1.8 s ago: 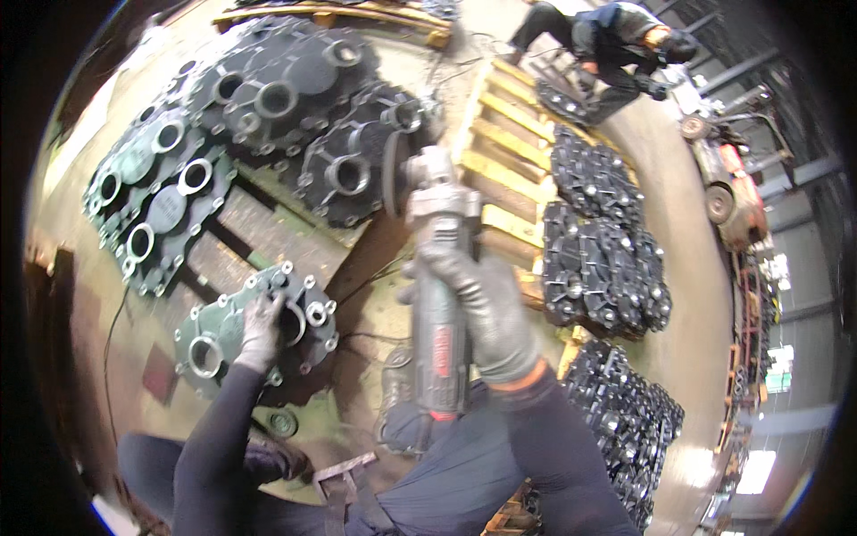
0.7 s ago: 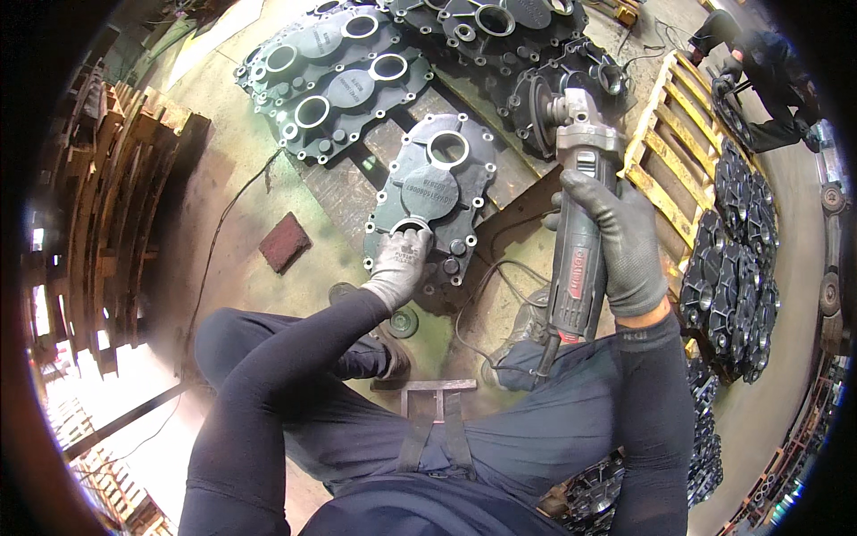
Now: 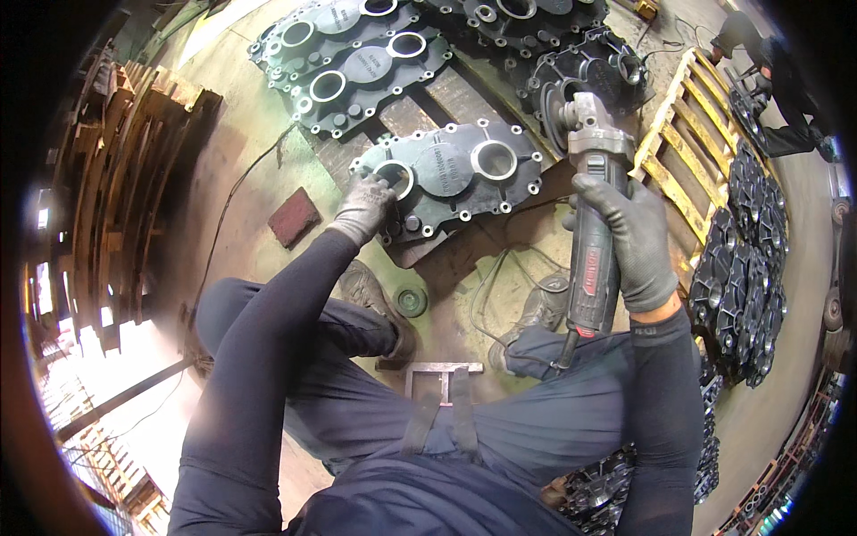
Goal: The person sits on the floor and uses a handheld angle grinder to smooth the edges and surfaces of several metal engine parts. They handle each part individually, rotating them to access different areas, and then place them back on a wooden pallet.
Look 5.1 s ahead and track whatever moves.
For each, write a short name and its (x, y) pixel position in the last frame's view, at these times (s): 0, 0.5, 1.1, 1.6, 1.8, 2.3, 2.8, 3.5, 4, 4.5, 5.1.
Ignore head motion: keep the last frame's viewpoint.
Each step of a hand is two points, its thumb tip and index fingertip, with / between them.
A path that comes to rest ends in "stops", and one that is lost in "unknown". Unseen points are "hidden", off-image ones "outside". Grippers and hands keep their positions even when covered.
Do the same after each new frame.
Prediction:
gray corded angle grinder: (596, 208) (598, 199) (603, 225) (593, 235) (591, 233) (585, 232) (578, 213) (569, 205) (572, 206) (578, 207) (570, 202)
gray cast metal gearbox cover: (443, 174) (440, 175) (440, 175) (440, 175) (441, 174) (438, 177) (444, 155) stops
left hand: (385, 205)/(392, 198) (349, 142)/(351, 133) (405, 198)/(401, 186) (403, 183)/(392, 181) (402, 212)/(397, 191) (398, 215)/(397, 202) (433, 191)/(414, 187) (435, 190)/(418, 183) (428, 189)/(425, 181) (438, 192)/(426, 182) (434, 192)/(433, 184)
right hand: (583, 178)/(587, 184) (586, 178)/(591, 181) (581, 215)/(592, 212) (576, 245)/(599, 229) (577, 247)/(597, 223) (572, 247)/(593, 226) (562, 223)/(587, 210) (562, 220)/(581, 197) (561, 218)/(581, 202) (567, 219)/(588, 206) (560, 213)/(581, 200)

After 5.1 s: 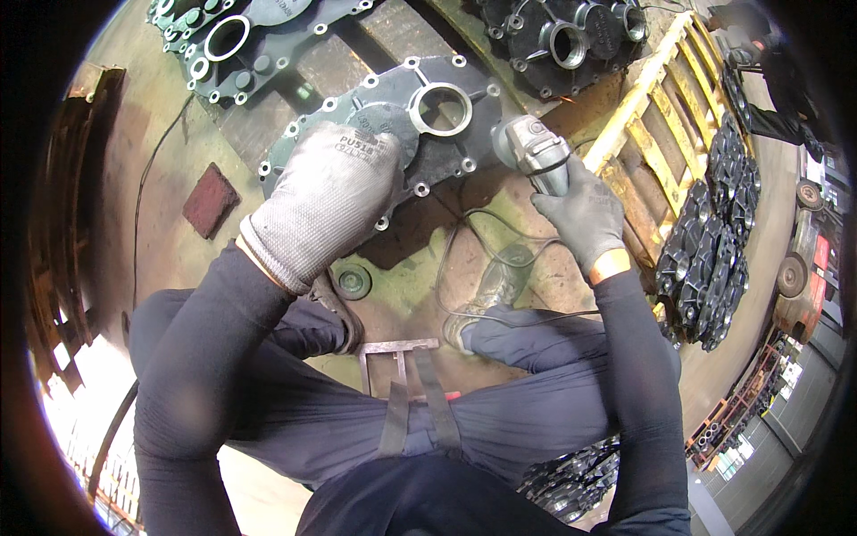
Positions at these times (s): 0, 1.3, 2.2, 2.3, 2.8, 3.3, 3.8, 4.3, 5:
gray corded angle grinder: (549, 177) (546, 176) (525, 212) (527, 213) (522, 206) (500, 232) (490, 235) (472, 250) (453, 256)
left hand: (373, 178)/(371, 165) (396, 176)/(378, 156) (386, 179)/(370, 155) (390, 179)/(374, 154) (383, 175)/(367, 150) (378, 168)/(358, 146) (372, 174)/(351, 156) (349, 165)/(327, 148) (333, 177)/(321, 157)
right hand: (536, 191)/(563, 175) (536, 196)/(560, 177) (512, 235)/(534, 197) (515, 236)/(536, 200) (517, 231)/(536, 195) (493, 257)/(508, 215) (483, 256)/(495, 214) (470, 277)/(477, 231) (454, 279)/(459, 239)

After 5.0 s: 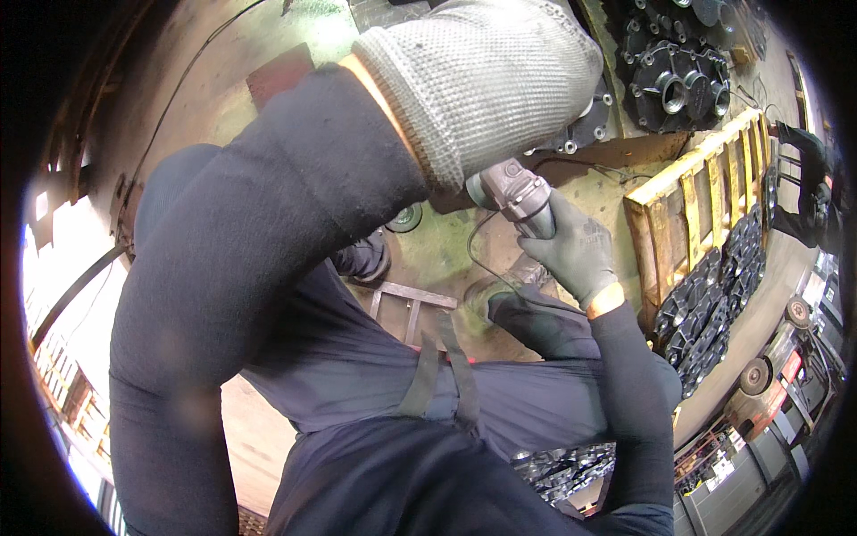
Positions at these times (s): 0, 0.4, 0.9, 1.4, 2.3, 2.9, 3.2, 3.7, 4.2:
gray corded angle grinder: (534, 218) (532, 219) (482, 231) (465, 229) (465, 229) (450, 209) (449, 211) (446, 215) (457, 241)
left hand: (554, 88)/(537, 68) (537, 82)/(526, 65) (542, 42)/(541, 29) (482, 126)/(497, 78) (461, 143)/(486, 62) (481, 81)/(481, 53) (474, 57)/(467, 42) (489, 58)/(475, 42) (503, 64)/(485, 46)
right hand: (527, 239)/(545, 205) (527, 240)/(543, 206) (478, 256)/(495, 216) (456, 252)/(477, 212) (455, 251)/(474, 215) (436, 229)/(460, 191) (435, 235)/(457, 192) (433, 232)/(453, 194) (449, 266)/(468, 226)

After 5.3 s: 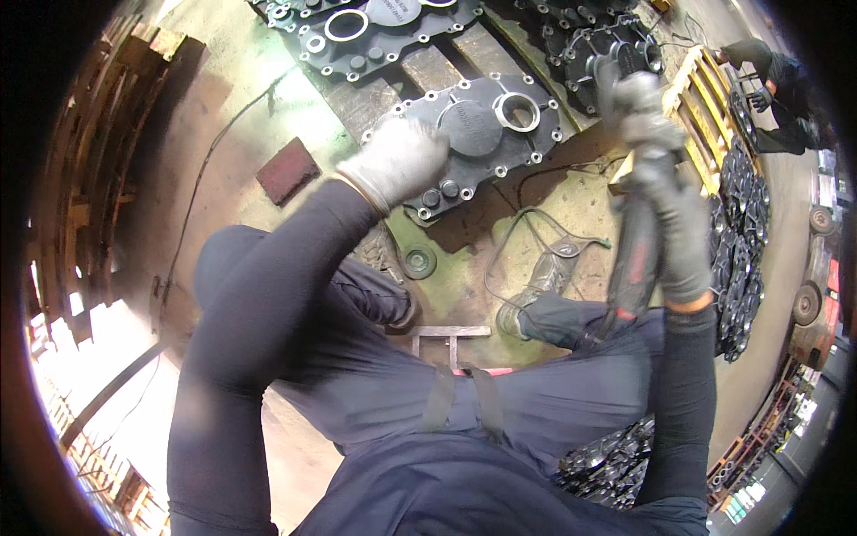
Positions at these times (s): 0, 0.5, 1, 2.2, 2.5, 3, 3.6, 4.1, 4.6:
gray corded angle grinder: (645, 194) (759, 200) (748, 194) (731, 183) (729, 181) (719, 179) (721, 184) (717, 185) (712, 179)
gray cast metal gearbox cover: (467, 137) (467, 137) (507, 143) (481, 139) (477, 140) (476, 141) (522, 94) (503, 94) (512, 92)
left hand: (443, 166)/(423, 155) (440, 239)/(439, 201) (446, 213)/(440, 190) (505, 158)/(515, 131) (466, 171)/(484, 143) (475, 178)/(489, 153) (486, 113)/(502, 99) (486, 112)/(488, 97) (468, 105)/(458, 89)
right hand: (639, 175)/(635, 165) (791, 188)/(770, 153) (784, 178)/(763, 148) (765, 156)/(736, 138) (758, 155)/(730, 137) (749, 145)/(717, 133) (755, 156)/(715, 139) (750, 152)/(711, 138) (741, 140)/(703, 133)

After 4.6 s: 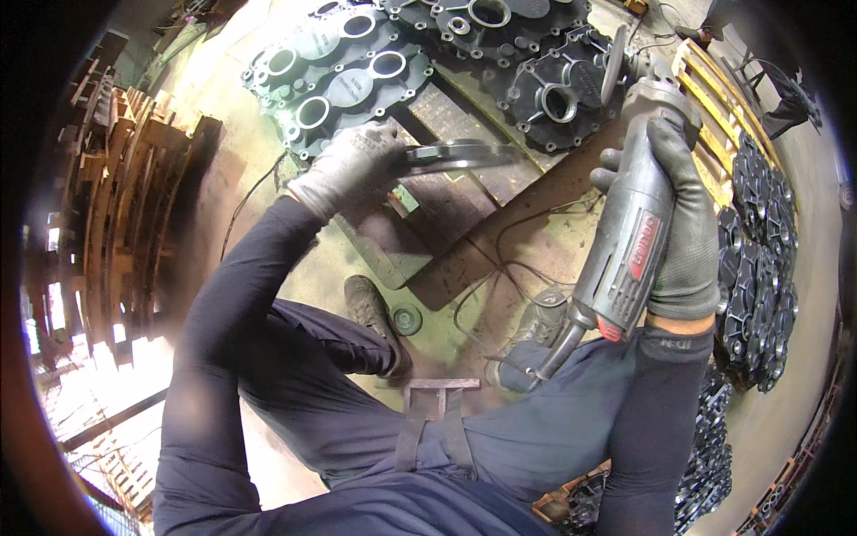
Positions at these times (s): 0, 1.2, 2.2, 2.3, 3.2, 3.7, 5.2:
gray corded angle grinder: (640, 194) (614, 180) (551, 196) (538, 212) (514, 217) (495, 211) (416, 232)
gray cast metal gearbox cover: (415, 161) (405, 144) (413, 207) (410, 212) (394, 209) stops
left hand: (400, 177)/(390, 163) (447, 173)/(436, 145) (435, 241)/(448, 209) (434, 244)/(446, 212) (313, 103)/(303, 112) (313, 102)/(306, 114) (289, 130)/(295, 126)
right hand: (660, 127)/(625, 139) (623, 115)/(600, 137) (527, 168)/(542, 176) (512, 182)/(528, 184) (486, 219)/(521, 206) (469, 218)/(505, 196) (389, 243)/(415, 220)

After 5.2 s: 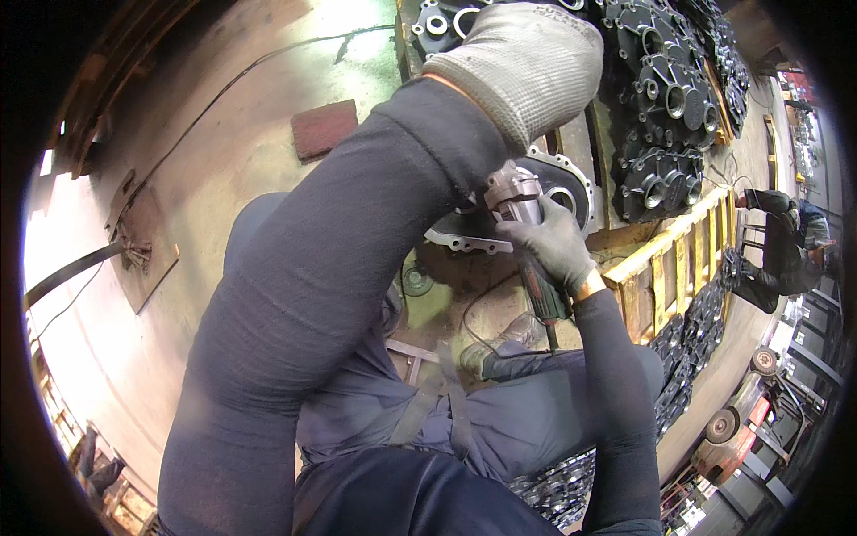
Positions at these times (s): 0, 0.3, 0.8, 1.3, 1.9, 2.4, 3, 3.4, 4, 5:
gray corded angle grinder: (525, 228) (507, 217) (481, 229) (504, 252) (537, 259) (550, 266) (568, 261) (578, 273) (595, 270) (571, 292)
left hand: (560, 74)/(554, 68) (557, 67)/(549, 65) (558, 57)/(548, 54) (589, 82)/(567, 70) (599, 89)/(565, 72) (600, 107)/(581, 79) (605, 112)/(581, 90) (630, 131)/(604, 106) (626, 140)/(609, 113) (619, 147)/(607, 118)
right hand: (503, 227)/(518, 210) (481, 224)/(508, 197) (479, 256)/(493, 220) (505, 278)/(521, 240) (532, 280)/(555, 253) (545, 287)/(567, 255) (560, 280)/(588, 248) (569, 289)/(594, 260) (582, 284)/(608, 261) (579, 275)/(561, 279)

